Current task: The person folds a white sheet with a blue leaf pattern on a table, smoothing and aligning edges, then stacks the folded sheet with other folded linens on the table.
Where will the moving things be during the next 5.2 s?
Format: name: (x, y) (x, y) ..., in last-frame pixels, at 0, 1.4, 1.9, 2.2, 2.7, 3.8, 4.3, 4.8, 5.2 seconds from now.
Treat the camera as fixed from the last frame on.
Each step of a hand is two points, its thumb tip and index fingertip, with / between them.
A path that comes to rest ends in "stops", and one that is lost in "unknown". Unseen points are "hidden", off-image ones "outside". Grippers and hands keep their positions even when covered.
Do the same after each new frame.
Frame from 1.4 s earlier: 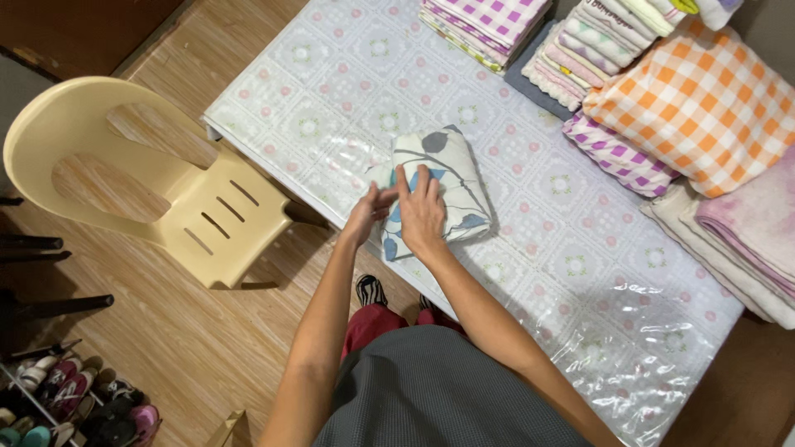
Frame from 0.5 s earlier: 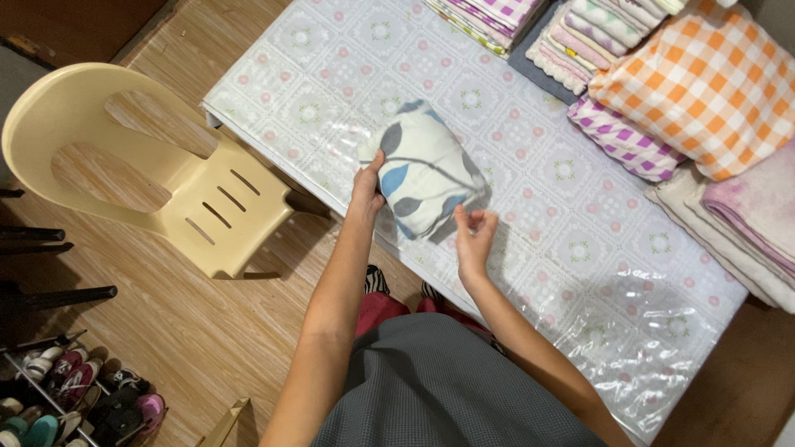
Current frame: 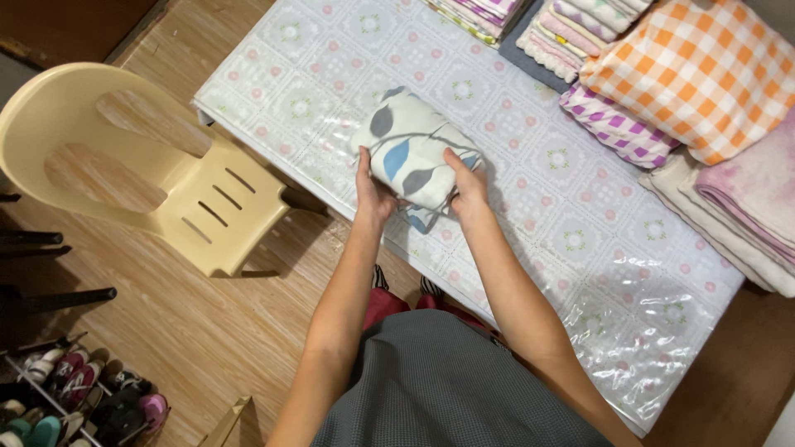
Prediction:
left hand: (361, 153)/(392, 153) (387, 156)/(370, 153) (389, 164)/(366, 150) (376, 169)/(372, 164) (408, 171)/(421, 139) (386, 115)/(368, 124) (346, 123)/(358, 138) (381, 112)/(368, 121) (445, 175)/(424, 133)
right hand: (444, 154)/(449, 154) (431, 209)/(448, 202) (457, 175)/(475, 172) (446, 189)/(454, 175) (448, 200)/(464, 165) (442, 114)/(459, 115) (452, 116)/(457, 124) (462, 111)/(468, 122) (447, 133)/(441, 120)

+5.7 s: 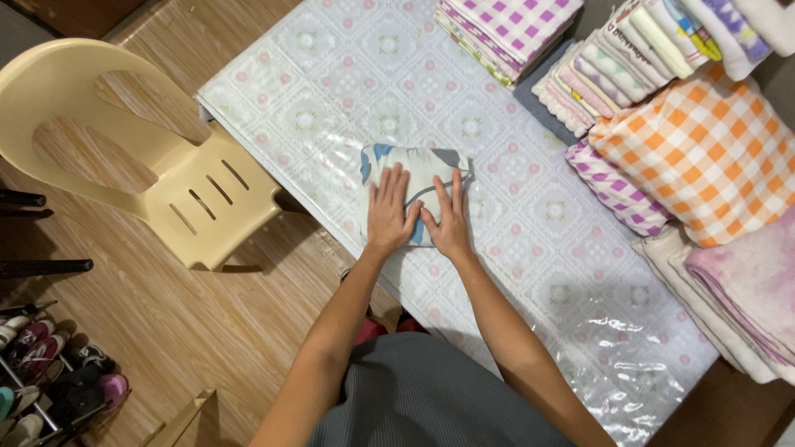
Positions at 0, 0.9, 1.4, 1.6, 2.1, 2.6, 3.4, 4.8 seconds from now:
white sheet with blue leaf pattern: (415, 194) (428, 222) (433, 252) (441, 277) (498, 274) (611, 252) (748, 115) (757, 143)
left hand: (418, 201)/(400, 171) (418, 270)/(410, 248) (383, 229)/(389, 204) (408, 265)/(413, 210) (475, 259)/(479, 235) (633, 235)/(616, 208) (715, 80)/(690, 68) (654, 125)/(655, 103)
right hand: (421, 209)/(438, 178) (457, 241)/(449, 231) (457, 256)/(456, 221) (453, 282)/(443, 229) (616, 266)/(549, 248) (632, 283)/(641, 266) outside (672, 140)/(715, 110)

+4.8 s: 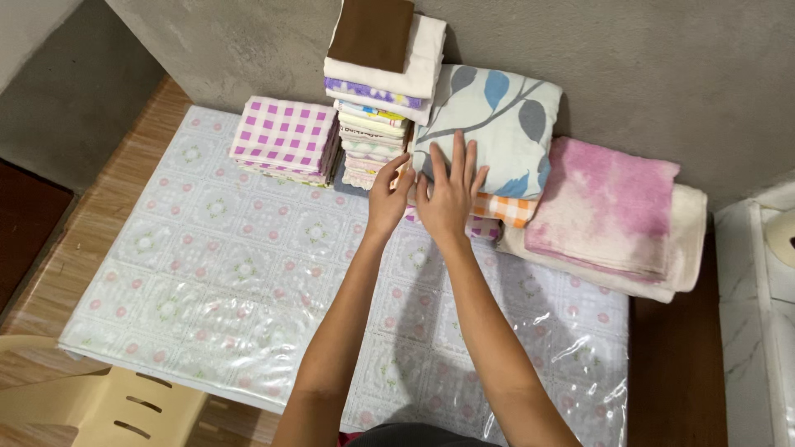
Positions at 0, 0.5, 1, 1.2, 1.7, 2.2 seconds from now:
left hand: (411, 171)/(407, 155) (373, 271)/(366, 256) (358, 328)/(315, 295) (345, 342)/(301, 303) (327, 360)/(288, 313) (319, 361)/(281, 318)
right hand: (423, 178)/(431, 146) (415, 309)/(413, 299) (385, 323)/(389, 287) (372, 327)/(377, 291) (368, 343)/(382, 311) outside

